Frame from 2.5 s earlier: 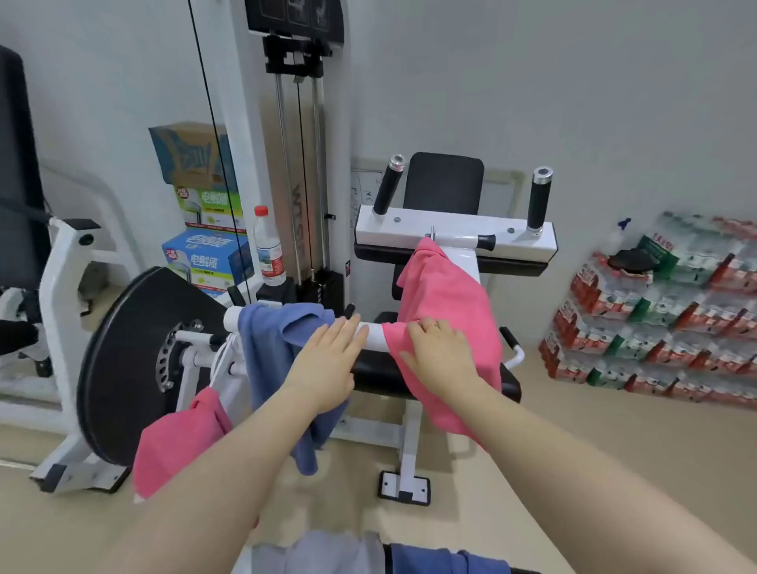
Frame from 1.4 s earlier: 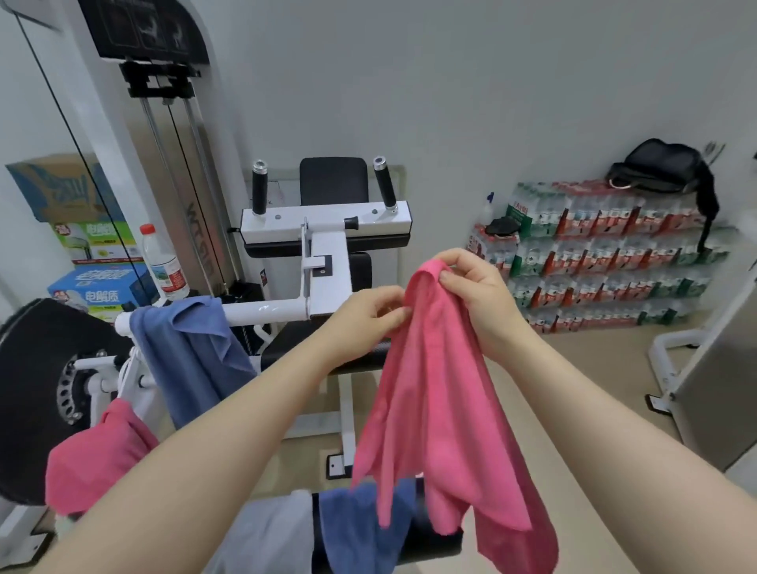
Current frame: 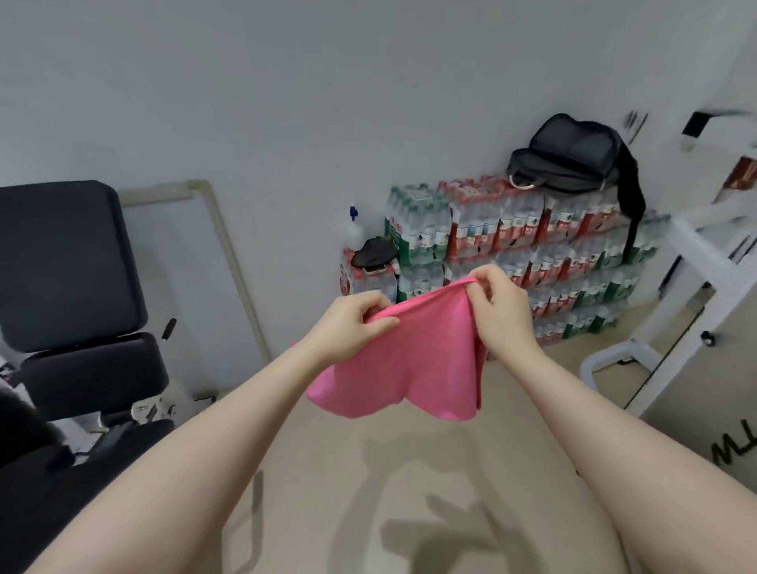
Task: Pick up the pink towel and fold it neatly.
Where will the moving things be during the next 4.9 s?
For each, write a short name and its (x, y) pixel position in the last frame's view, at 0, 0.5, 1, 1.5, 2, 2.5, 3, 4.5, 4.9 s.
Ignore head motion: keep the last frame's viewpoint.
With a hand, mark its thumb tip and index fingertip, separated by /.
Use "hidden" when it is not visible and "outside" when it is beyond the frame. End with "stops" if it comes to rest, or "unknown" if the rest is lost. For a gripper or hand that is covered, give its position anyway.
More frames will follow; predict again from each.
pink towel: (414, 355) (478, 243) (466, 182) (438, 188) (448, 199) (461, 195) (463, 195) (435, 183) (461, 174)
left hand: (395, 319)/(389, 323) (445, 194)/(444, 201) (442, 164)/(440, 167) (404, 160)/(398, 161) (456, 177)/(449, 187) (467, 185)/(455, 173) (431, 183)/(424, 192) (397, 171)/(380, 166) (446, 151)/(444, 154)
right hand: (472, 277)/(463, 279) (504, 182)/(499, 186) (496, 149)/(493, 152) (447, 152)/(448, 154) (474, 184)/(476, 186) (494, 161)/(492, 164) (439, 172)/(433, 174) (395, 159)/(395, 154) (450, 155)/(447, 151)

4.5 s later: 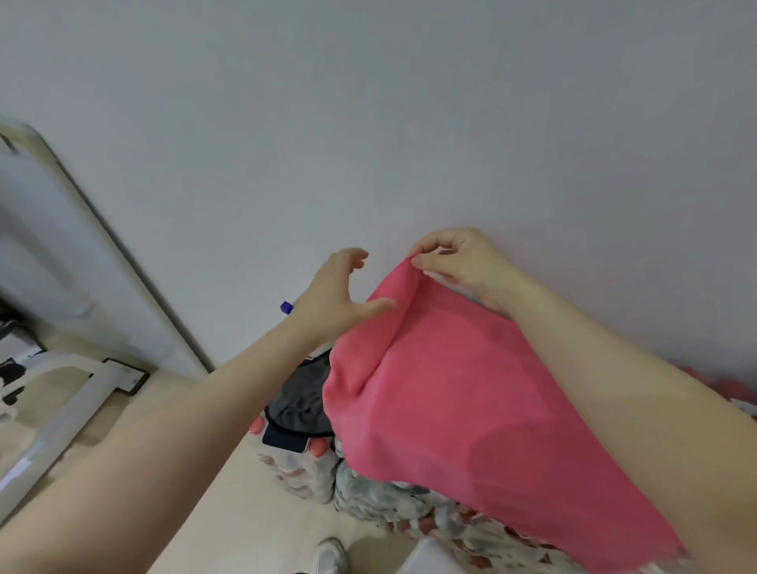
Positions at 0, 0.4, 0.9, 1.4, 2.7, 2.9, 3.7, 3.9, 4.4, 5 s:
pink towel: (467, 414) (573, 447) (551, 452) (580, 469) (523, 488) (505, 480) outside outside outside outside
left hand: (394, 300)/(370, 255) (583, 323)/(562, 339) (651, 391)/(643, 402) (614, 371)/(620, 381) (525, 382)/(542, 397) (495, 366)/(515, 389) unknown
right hand: (409, 263)/(407, 258) (597, 320)/(590, 312) (707, 421)/(704, 410) (670, 393)/(691, 394) (520, 390)/(524, 367) (549, 418)/(562, 421) outside outside outside outside

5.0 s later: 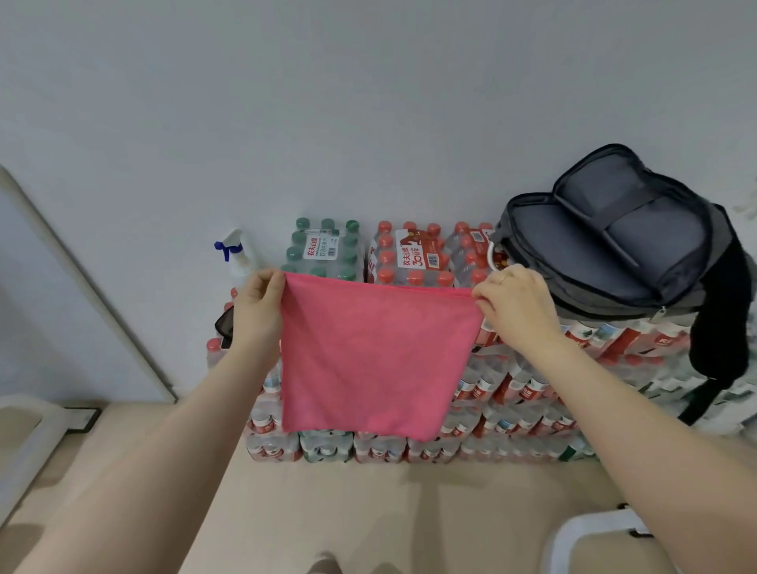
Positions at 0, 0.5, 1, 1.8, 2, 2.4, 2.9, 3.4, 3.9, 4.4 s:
pink towel: (373, 353) (377, 272) (374, 253) (372, 248) (372, 246) (373, 242) (376, 245) (380, 255) stops
left hand: (278, 271)/(287, 279) (305, 221)/(311, 220) (314, 196)/(320, 196) (286, 260)/(288, 260) (300, 275)/(303, 284) (317, 265)/(317, 267) (307, 275)/(303, 274) (323, 300)/(316, 280) (320, 252)/(326, 257) (330, 222)/(329, 232)
right hand: (480, 301)/(478, 299) (455, 222)/(456, 225) (433, 205)/(426, 203) (434, 271)/(441, 265) (431, 280)/(442, 274) (441, 275)/(439, 274) (446, 297)/(437, 292) (448, 300)/(448, 293) (455, 252)/(453, 252) (437, 230)/(438, 239)

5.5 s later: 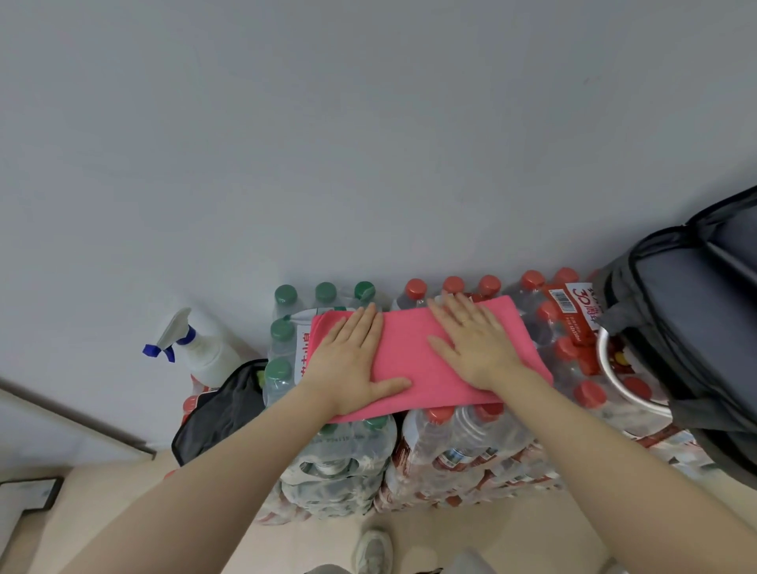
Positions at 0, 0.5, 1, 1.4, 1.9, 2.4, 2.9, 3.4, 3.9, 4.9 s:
pink towel: (414, 359) (432, 357) (432, 355) (479, 345) (459, 348) (448, 352) (450, 350) (427, 344) (452, 338) (455, 342)
left hand: (410, 380)/(381, 306) (428, 381)/(377, 303) (513, 390)/(469, 318) (550, 366)/(525, 310) (460, 334)/(470, 315) (431, 326)/(440, 307) (440, 310)/(421, 312) (394, 316)/(391, 312) (450, 308)/(441, 297) (437, 423)/(452, 308)
right hand: (429, 332)/(430, 295) (509, 331)/(532, 305) (518, 334)/(510, 333) (553, 307)/(542, 297) (477, 332)/(467, 324) (454, 379)/(458, 303) (466, 350)/(469, 302) (437, 356)/(442, 302) (455, 360)/(461, 318) (463, 403)/(458, 375)

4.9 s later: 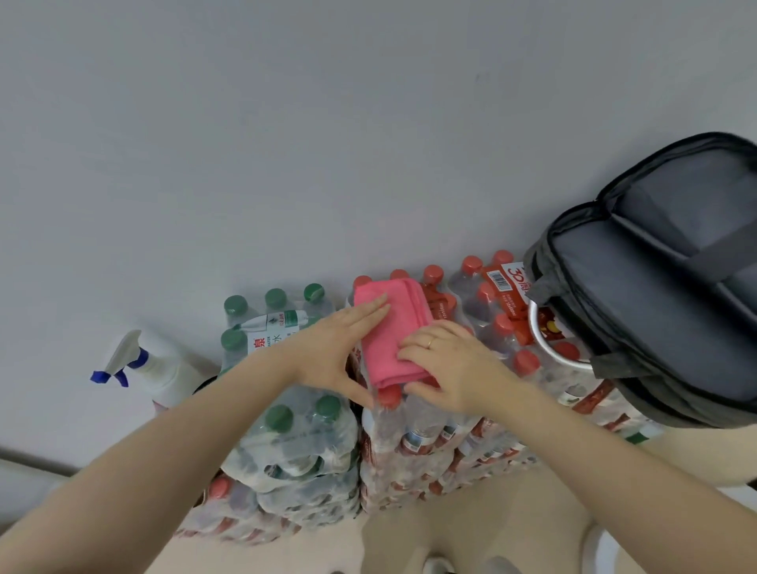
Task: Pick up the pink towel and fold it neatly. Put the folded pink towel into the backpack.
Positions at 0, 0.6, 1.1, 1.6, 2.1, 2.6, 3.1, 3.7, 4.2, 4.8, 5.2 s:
pink towel: (394, 329) (383, 315) (514, 294) (604, 259) (633, 251) (672, 257) (688, 238) (695, 231) (680, 225) (677, 233) hidden
dark gray backpack: (656, 284) (656, 284) (656, 284) (750, 297) (742, 311) (739, 299) (742, 294) (738, 298) (747, 294) (712, 269) hidden
left hand: (379, 405)/(390, 298) (383, 387)/(400, 313) (511, 287)/(522, 221) (586, 239)/(595, 194) (614, 232)/(618, 198) (661, 239)/(638, 215) (656, 289)/(680, 245) (649, 285)/(671, 257) (649, 265)/(657, 238) (411, 327)/(399, 326) outside
right hand: (406, 384)/(402, 360) (417, 342)/(413, 322) (535, 271)/(544, 250) (653, 243)/(674, 201) (676, 249)/(672, 228) (716, 207)/(724, 186) (738, 205)/(734, 187) (727, 227)/(724, 196) (704, 223)/(715, 189) (446, 284)/(434, 278) outside

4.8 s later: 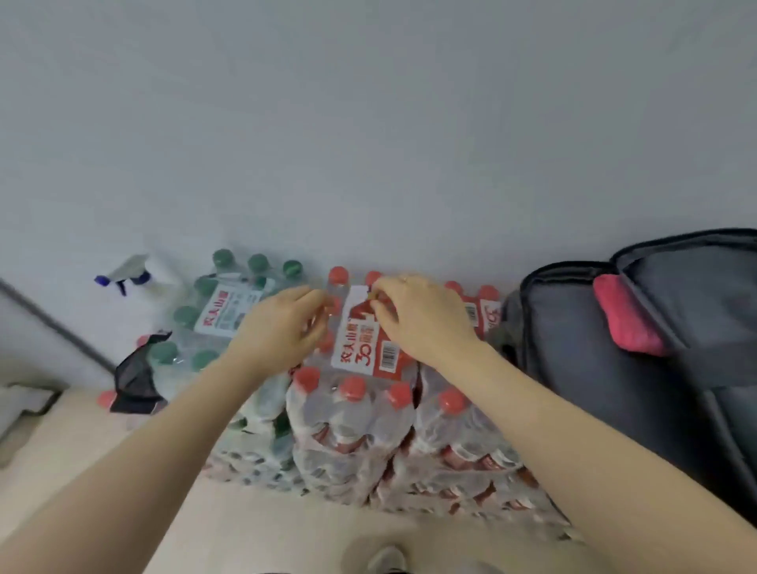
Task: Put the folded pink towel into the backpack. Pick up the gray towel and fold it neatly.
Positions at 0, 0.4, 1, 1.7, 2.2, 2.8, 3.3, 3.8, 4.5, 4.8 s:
left hand: (327, 318)/(330, 316) outside unknown
right hand: (373, 289)/(374, 282) outside unknown

